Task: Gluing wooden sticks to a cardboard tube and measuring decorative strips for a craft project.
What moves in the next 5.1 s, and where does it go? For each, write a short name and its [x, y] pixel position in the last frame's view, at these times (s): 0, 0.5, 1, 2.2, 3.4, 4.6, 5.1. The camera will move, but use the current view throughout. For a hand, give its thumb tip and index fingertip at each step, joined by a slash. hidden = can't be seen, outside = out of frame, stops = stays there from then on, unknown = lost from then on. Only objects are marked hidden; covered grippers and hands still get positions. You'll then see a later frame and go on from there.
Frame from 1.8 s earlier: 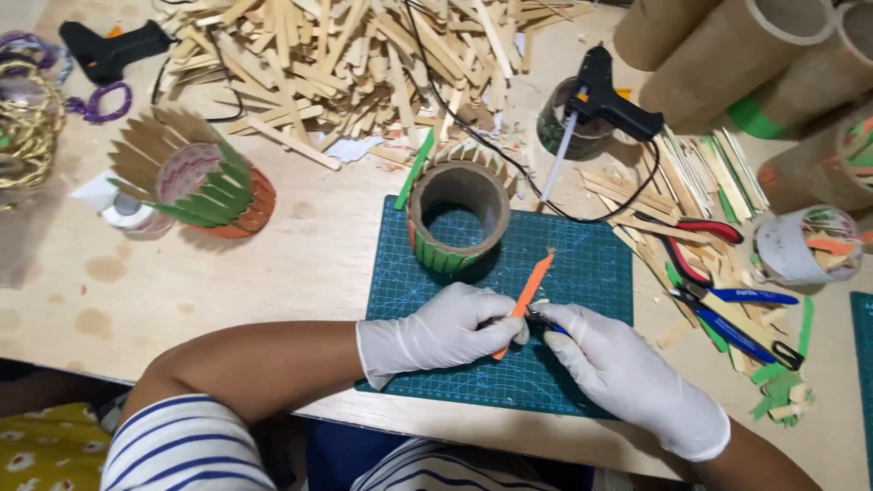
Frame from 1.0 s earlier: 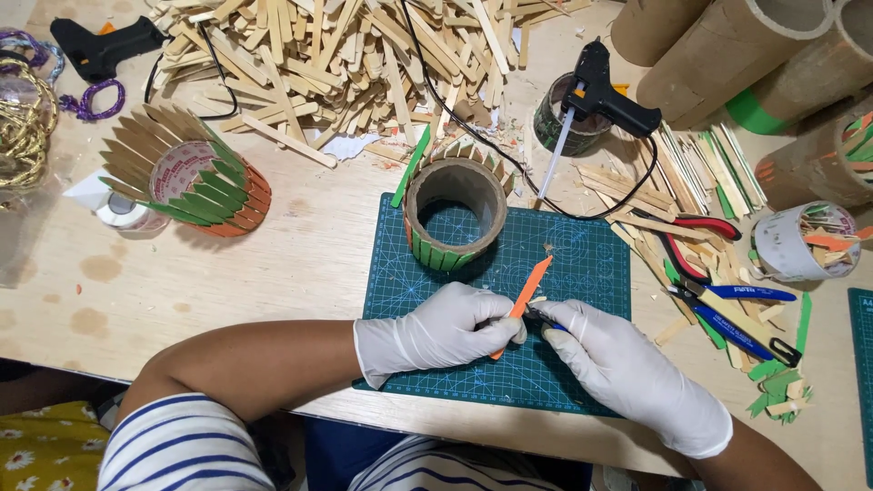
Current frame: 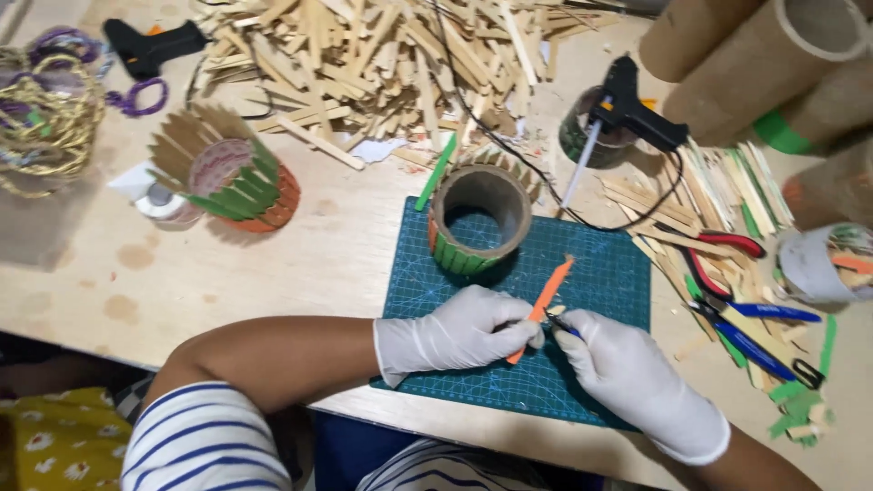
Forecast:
blue-handled cutters: [563, 325] [563, 323] [573, 329] [574, 333] [573, 335] [577, 335] [615, 329]
left hand: [535, 329]/[539, 344] [535, 321]/[537, 337] [529, 317]/[523, 342] [529, 323]/[524, 346] [530, 324]/[521, 348] [529, 307]/[523, 330] [529, 320]/[538, 338]
right hand: [560, 338]/[564, 327] [564, 338]/[553, 319] [582, 346]/[561, 321] [580, 351]/[570, 339] [585, 353]/[558, 328] [572, 341]/[572, 334] [632, 335]/[576, 308]

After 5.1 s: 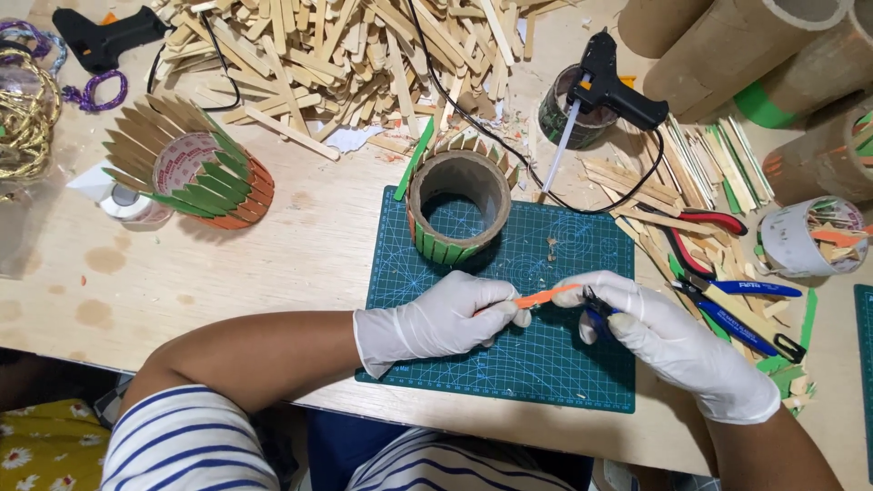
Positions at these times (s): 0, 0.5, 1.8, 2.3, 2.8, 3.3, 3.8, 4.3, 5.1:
notched orange craft stick: [540, 297] [516, 301] [558, 266] [559, 264] [559, 262] [556, 253] [555, 252] [550, 247] [561, 291]
blue-handled cutters: [597, 314] [597, 347] [551, 323] [547, 321] [544, 321] [543, 312] [542, 314] [541, 309] [555, 335]
left hand: [513, 308]/[523, 326] [514, 313]/[549, 297] [512, 306]/[511, 334] [515, 306]/[517, 332] [515, 305]/[521, 329] [513, 302]/[520, 326] [514, 300]/[513, 331] [514, 295]/[513, 325] [507, 310]/[485, 338]
right hand: [614, 319]/[559, 294] [622, 357]/[553, 341] [557, 341]/[535, 308] [551, 337]/[529, 302] [545, 334]/[529, 307] [542, 330]/[537, 308] [537, 327]/[532, 312] [533, 320]/[538, 316] [555, 349]/[527, 321]

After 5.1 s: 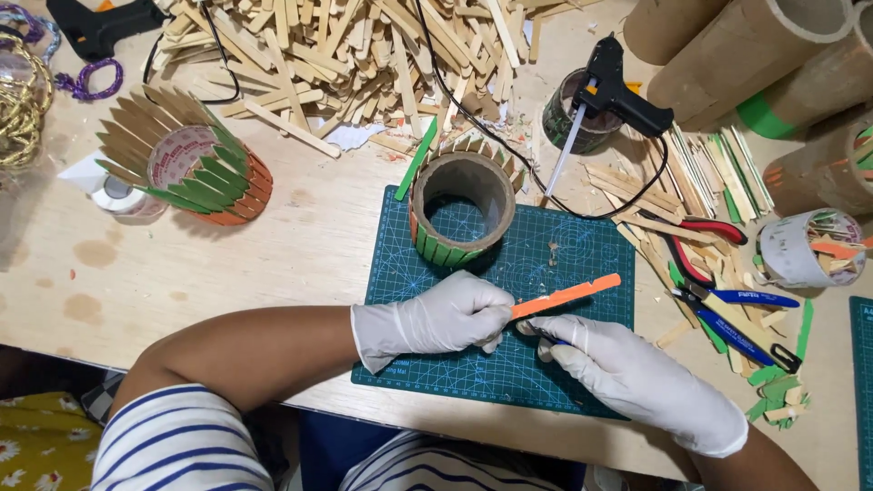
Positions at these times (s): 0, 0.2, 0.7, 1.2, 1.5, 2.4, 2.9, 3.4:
notched orange craft stick: [565, 296] [566, 300] [566, 309] [566, 310] [566, 312] [566, 290] [560, 279] [565, 275]
blue-handled cutters: [557, 340] [555, 339] [548, 338] [548, 340] [548, 339] [538, 330] [614, 275] [637, 252]
right hand: [557, 354]/[528, 325] [555, 353]/[529, 323] [550, 355]/[526, 323] [549, 355]/[527, 324] [550, 357]/[529, 317] [535, 336]/[537, 329] [595, 282]/[601, 254] [622, 260]/[631, 223]

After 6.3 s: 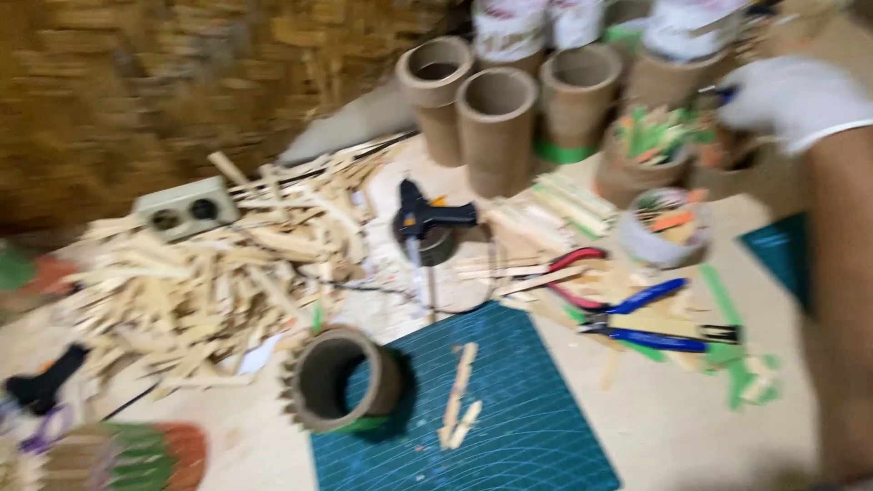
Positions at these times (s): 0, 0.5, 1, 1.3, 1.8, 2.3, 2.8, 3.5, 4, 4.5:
pointed orange craft stick: hidden hidden hidden [511, 363] [482, 431] [419, 382] [420, 390] [434, 392] [422, 381] [428, 380]
blue-handled cutters: [723, 94] [691, 146] [641, 226] [595, 301] [552, 358] [523, 398] [481, 456] [495, 448] [486, 446] [489, 443]

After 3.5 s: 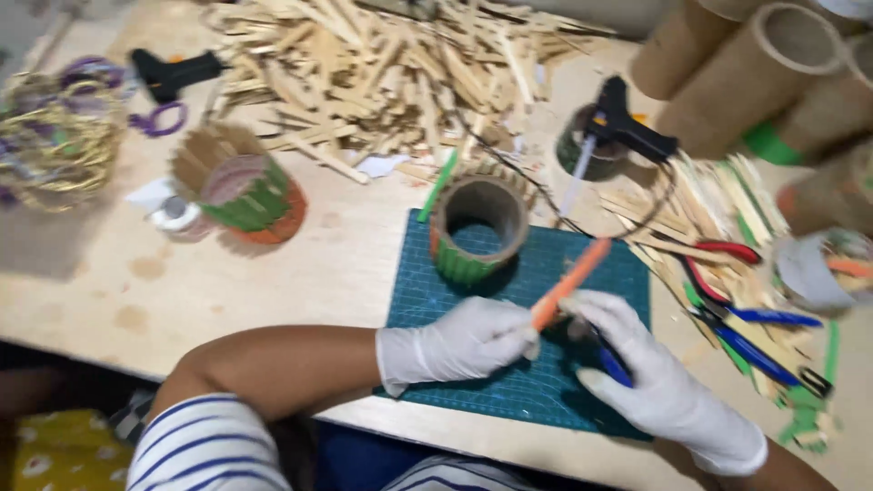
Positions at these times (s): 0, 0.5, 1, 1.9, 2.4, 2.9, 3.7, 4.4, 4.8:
pointed orange craft stick: [570, 284] [560, 269] [562, 271] [561, 273] [567, 276] [567, 274] [560, 272] [560, 271] [558, 263]
blue-handled cutters: [608, 357] [584, 352] [585, 352] [584, 350] [585, 352] [585, 351] [572, 334] [570, 333] [566, 325]
left hand: [532, 333]/[530, 355] [537, 324]/[539, 350] [537, 326]/[540, 350] [537, 327]/[541, 349] [537, 327]/[533, 354] [535, 325]/[536, 351] [540, 328]/[547, 341] [537, 326]/[544, 347] [534, 318]/[539, 343]
right hand: [580, 371]/[566, 305] [572, 371]/[554, 312] [572, 368]/[551, 313] [572, 367]/[551, 316] [573, 367]/[552, 318] [573, 365]/[554, 316] [576, 351]/[554, 314] [571, 352]/[560, 317] [563, 338]/[559, 322]

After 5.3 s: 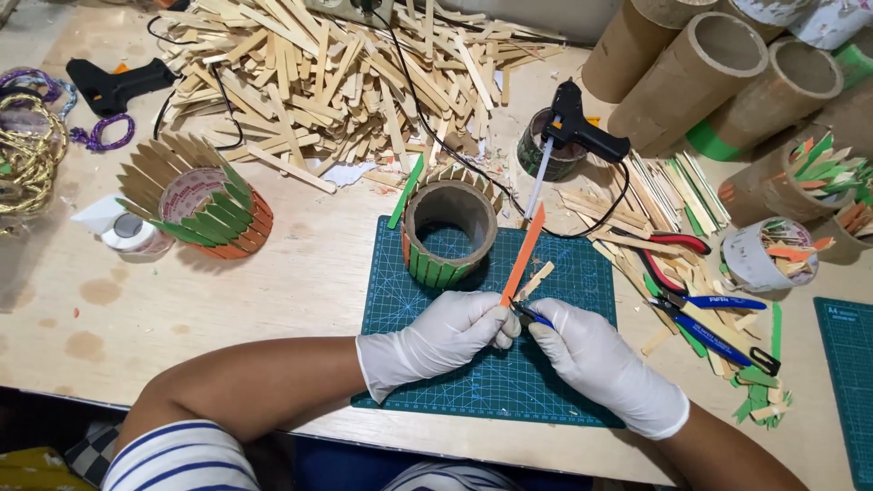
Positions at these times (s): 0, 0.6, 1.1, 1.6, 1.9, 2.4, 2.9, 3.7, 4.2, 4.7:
pointed orange craft stick: [524, 255] [543, 280] [546, 282] [548, 293] [553, 277] [549, 274] [551, 276] [552, 281] stops
blue-handled cutters: [535, 316] [546, 335] [544, 334] [544, 337] [544, 320] stops
left hand: [505, 312]/[512, 337] [500, 319]/[493, 351] [498, 319]/[490, 352] [501, 324]/[490, 358] [503, 320]/[503, 346] [497, 305]/[494, 333] stops
right hand: [534, 330]/[526, 319] [553, 347]/[525, 315] [552, 351]/[523, 320] [553, 351]/[527, 320] [550, 344]/[530, 317] stops

